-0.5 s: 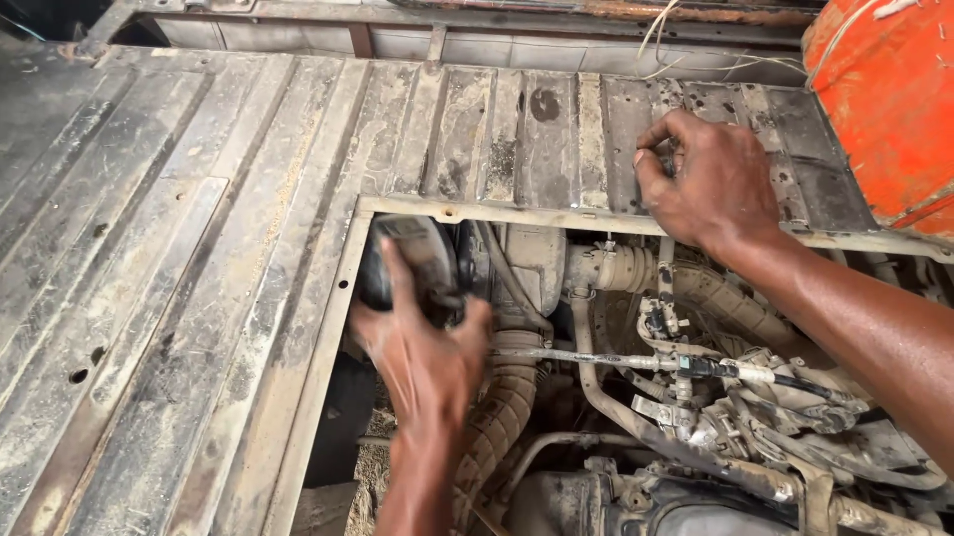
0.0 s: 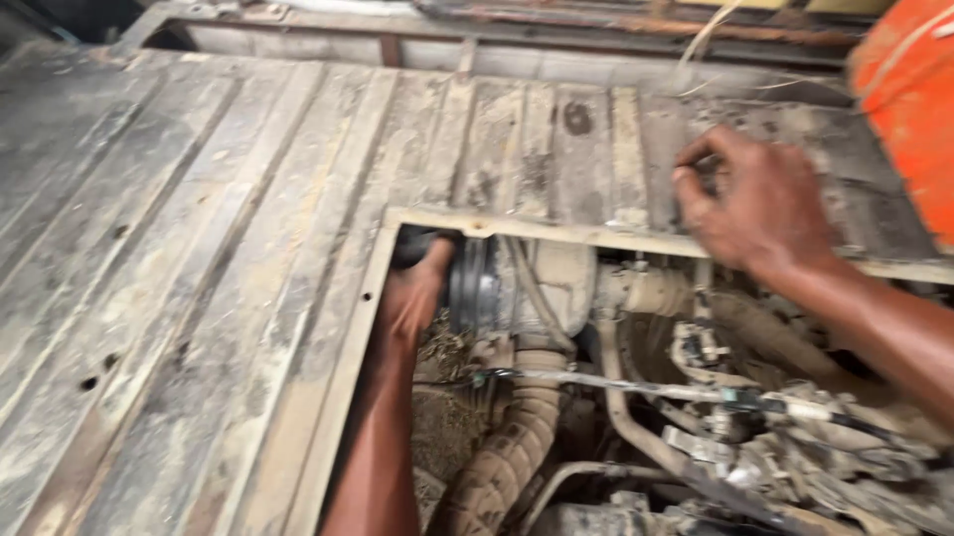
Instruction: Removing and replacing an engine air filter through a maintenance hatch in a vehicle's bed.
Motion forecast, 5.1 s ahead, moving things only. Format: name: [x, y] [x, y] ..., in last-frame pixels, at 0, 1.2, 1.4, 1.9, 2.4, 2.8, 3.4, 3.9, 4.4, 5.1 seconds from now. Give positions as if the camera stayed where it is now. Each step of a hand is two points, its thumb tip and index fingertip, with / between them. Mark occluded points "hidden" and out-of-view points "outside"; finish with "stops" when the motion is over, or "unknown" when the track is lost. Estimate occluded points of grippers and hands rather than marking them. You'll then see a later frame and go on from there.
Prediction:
black round air filter cover: [425, 253] [431, 280] [434, 281] [435, 278] [428, 281] [451, 283] [434, 275] [427, 274] [442, 271] [415, 279]
left hand: [445, 248]/[406, 239] [429, 218]/[433, 206] [427, 221]/[432, 210] [431, 222]/[427, 215] [437, 199]/[432, 195] [443, 201]/[435, 202] [408, 237]/[394, 233] [365, 250]/[382, 254] [372, 256]/[382, 248] [403, 238]/[420, 237]

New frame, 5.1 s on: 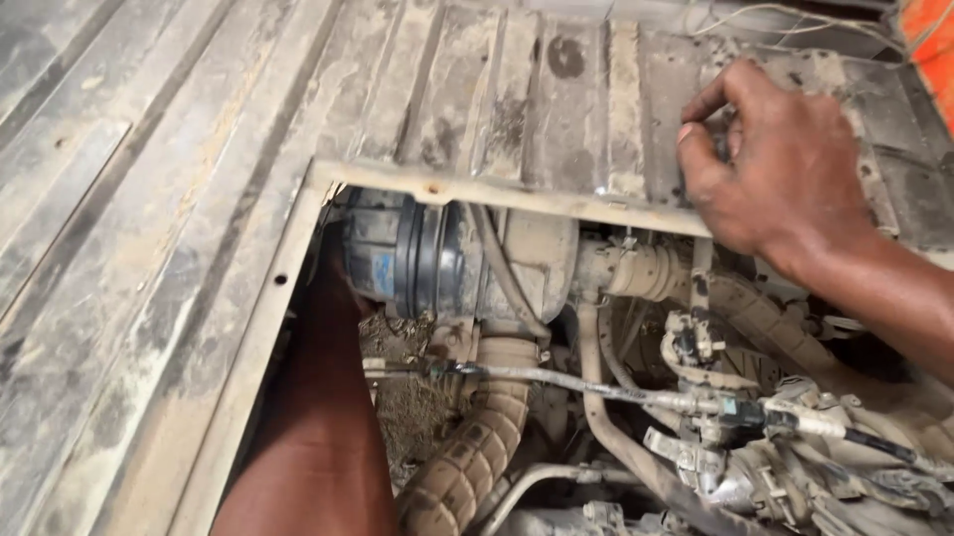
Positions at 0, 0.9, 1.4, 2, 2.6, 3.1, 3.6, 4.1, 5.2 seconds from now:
black round air filter cover: [377, 253] [393, 250] [390, 250] [401, 242] [392, 250] [396, 244] [396, 244] hidden hidden
left hand: [367, 201]/[388, 200] [350, 227]/[387, 216] [347, 224]/[381, 216] [359, 277]/[374, 208] [321, 278]/[349, 254] [339, 283]/[374, 251] [357, 219]/[375, 209] [449, 221]/[437, 206] [455, 245]/[437, 254]
right hand: [698, 128]/[704, 124] [714, 129]/[720, 124] [701, 133]/[706, 120] [722, 126]/[726, 117] [710, 131]/[720, 116] [706, 127]/[722, 117] [704, 129]/[718, 116] [724, 128]/[724, 122] [720, 134]/[716, 130]

